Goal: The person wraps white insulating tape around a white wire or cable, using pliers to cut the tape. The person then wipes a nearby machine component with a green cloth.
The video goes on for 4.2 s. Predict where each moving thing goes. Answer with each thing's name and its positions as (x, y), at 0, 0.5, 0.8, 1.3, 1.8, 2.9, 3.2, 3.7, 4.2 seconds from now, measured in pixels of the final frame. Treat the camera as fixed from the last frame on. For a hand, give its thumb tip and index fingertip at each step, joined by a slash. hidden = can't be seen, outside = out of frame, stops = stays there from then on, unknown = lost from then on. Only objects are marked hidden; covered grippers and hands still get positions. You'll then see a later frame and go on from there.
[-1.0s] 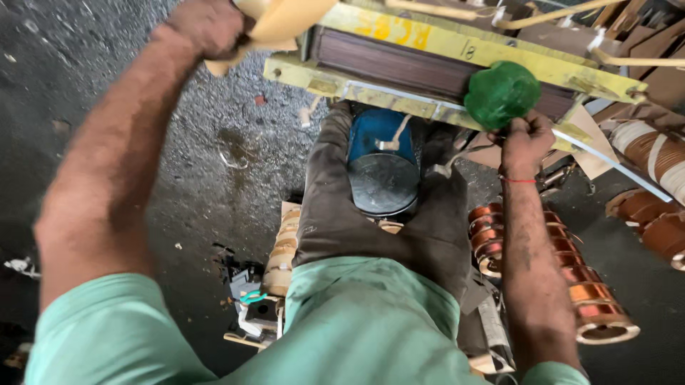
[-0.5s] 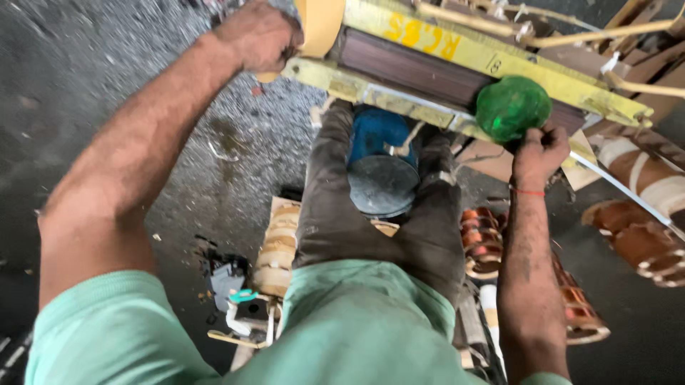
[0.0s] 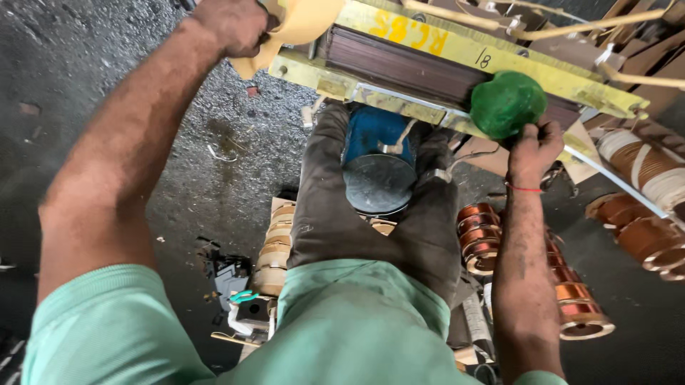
tan insulating paper sheet: (298, 21) (302, 22) (295, 17) (297, 15) (285, 46) stops
black smartphone: hidden hidden hidden hidden hidden hidden hidden (257, 326) (382, 254)
left hand: (258, 45)/(269, 30) (283, 43)/(272, 28) (281, 42)/(260, 5) (281, 44)/(272, 10) (420, 94)/(421, 59) (308, 267)/(301, 239) (293, 276)/(298, 251) (237, 355)/(234, 341) (341, 250)/(339, 239)
right hand: (532, 118)/(532, 114) (534, 121)/(535, 114) (533, 122)/(539, 112) (531, 134)/(549, 129) (453, 239)/(479, 229) (336, 236)/(338, 217) (330, 255)/(323, 232) (443, 266)/(465, 250) (431, 295)/(431, 276)

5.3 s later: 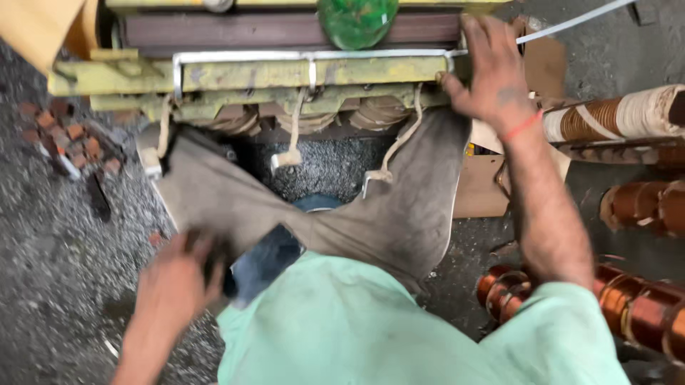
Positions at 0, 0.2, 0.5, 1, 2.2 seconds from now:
long white flat wire: (423, 53) (413, 51) (418, 49) (376, 78) (385, 94)
left hand: (220, 259)/(215, 231) (223, 133)/(213, 99) (224, 83)/(217, 44) (214, 118)/(209, 80) (309, 134)/(308, 102)
right hand: (442, 81)/(464, 29) (441, 81)/(435, 39) (442, 76)/(432, 33) (441, 103)/(432, 78) (440, 114)/(442, 94)

